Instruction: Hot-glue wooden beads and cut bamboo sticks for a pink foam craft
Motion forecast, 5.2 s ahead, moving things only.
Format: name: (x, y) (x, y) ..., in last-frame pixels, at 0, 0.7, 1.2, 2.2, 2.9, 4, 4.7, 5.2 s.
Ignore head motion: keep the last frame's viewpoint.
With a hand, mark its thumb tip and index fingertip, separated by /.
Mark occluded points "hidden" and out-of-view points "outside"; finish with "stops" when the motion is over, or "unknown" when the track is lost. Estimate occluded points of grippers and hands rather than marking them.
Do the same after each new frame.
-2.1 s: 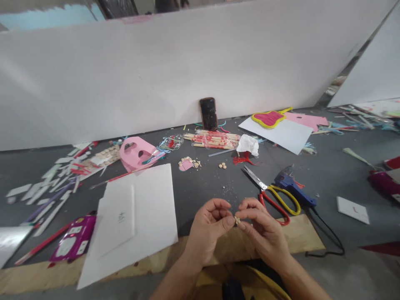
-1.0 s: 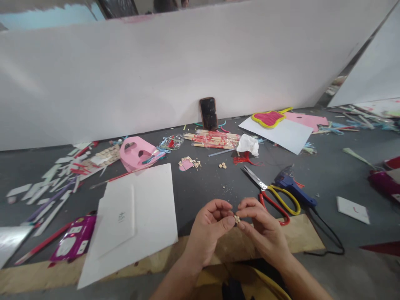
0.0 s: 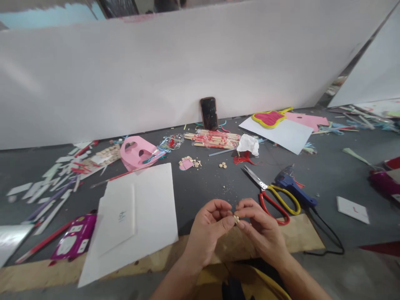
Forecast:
small wooden bead cluster: (236, 219) (237, 219) (236, 219) (234, 221) (238, 210) stops
tiny wooden bead: hidden hidden hidden hidden hidden (213, 200) (221, 220) (218, 209)
blue hot glue gun: (292, 184) (292, 184) (292, 184) (292, 184) (292, 184) (292, 184) (302, 179) (284, 223)
left hand: (236, 217)/(229, 209) (236, 217)/(229, 210) (234, 218)/(228, 210) (233, 218)/(227, 209) (219, 206)/(219, 201) (215, 199)/(214, 203) (224, 216)/(223, 221) (220, 208)/(220, 213)
right hand: (239, 221)/(235, 218) (238, 221)/(234, 218) (238, 220)/(234, 217) (237, 222)/(232, 219) (242, 213)/(237, 211) (280, 200)/(280, 189) (305, 185)/(308, 175) (283, 238)/(273, 233)

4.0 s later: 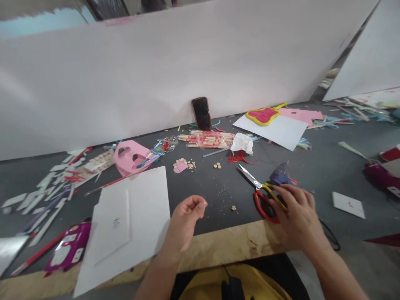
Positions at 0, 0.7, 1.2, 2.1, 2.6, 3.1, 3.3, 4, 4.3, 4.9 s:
tiny wooden bead: (205, 203) (212, 222) (209, 212) (213, 213) (214, 215) (214, 214) (213, 215) (208, 211) (208, 212) (212, 214)
blue hot glue gun: (283, 178) (294, 176) (270, 225) (255, 227) (256, 229) (256, 228) (257, 228) (306, 189) (286, 184) (282, 185)
left hand: (207, 201)/(207, 205) (215, 219)/(215, 223) (210, 211)/(211, 216) (212, 211)/(213, 213) (213, 212)/(214, 214) (213, 213)/(214, 215) (213, 212)/(213, 216) (209, 208)/(207, 217) (209, 210)/(208, 218) (212, 211)/(212, 218)
right hand: (274, 198)/(274, 187) (299, 182)/(303, 171) (275, 239)/(266, 233) (256, 243)/(248, 240) (256, 245)/(249, 244) (257, 242)/(253, 246) (257, 243)/(254, 247) (291, 198)/(290, 200) (286, 186)/(296, 177) (235, 209)/(233, 208)

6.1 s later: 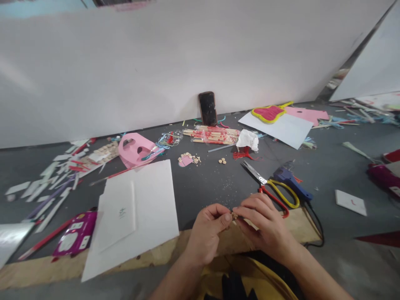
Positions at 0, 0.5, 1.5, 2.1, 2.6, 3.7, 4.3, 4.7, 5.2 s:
left hand: (234, 213)/(230, 218) (234, 214)/(234, 215) (235, 219)/(240, 219) (233, 215)/(233, 213) (238, 223)/(242, 211) (230, 213)/(235, 218) (229, 210)/(232, 217) (234, 214)/(235, 220) (238, 219)/(236, 222)
right hand: (240, 216)/(233, 212) (240, 218)/(234, 213) (241, 221)/(232, 213) (242, 217)/(239, 215) (240, 222)/(236, 223) (239, 217)/(233, 214) (234, 218)/(229, 211) (236, 219)/(228, 212) (237, 218)/(232, 214)

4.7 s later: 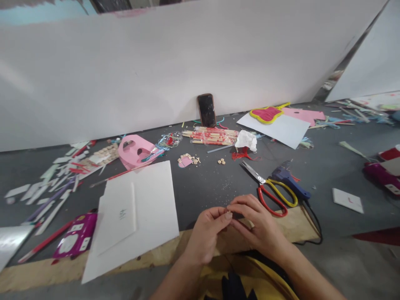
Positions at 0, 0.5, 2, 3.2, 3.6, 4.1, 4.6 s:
small wooden bead cluster: (231, 214) (231, 215) (228, 214) (213, 198) (221, 203) (233, 213) (230, 210)
left hand: (233, 213)/(234, 218) (237, 217)/(236, 221) (229, 212)/(232, 213) (212, 198)/(213, 200) (220, 202)/(223, 205) (231, 210)/(236, 213) (231, 210)/(233, 212)
right hand: (236, 218)/(227, 210) (236, 216)/(231, 213) (250, 211)/(244, 198) (271, 195)/(269, 184) (261, 200)/(256, 190) (236, 215)/(228, 208) (237, 212)/(232, 207)

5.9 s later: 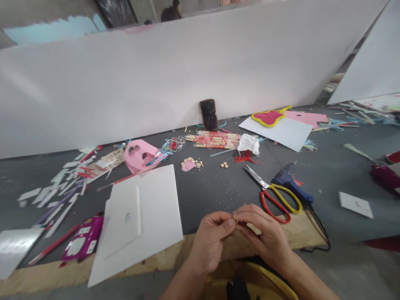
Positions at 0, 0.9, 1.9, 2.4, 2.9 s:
small wooden bead cluster: hidden (239, 216) (227, 213) (212, 180) hidden
left hand: (237, 219)/(238, 223) (231, 217)/(231, 211) (230, 215)/(229, 210) (214, 182)/(212, 179) (222, 160)/(226, 160)
right hand: (241, 222)/(233, 220) (240, 216)/(236, 219) (235, 232)/(234, 235) (312, 208)/(308, 212) (308, 213)/(304, 209)

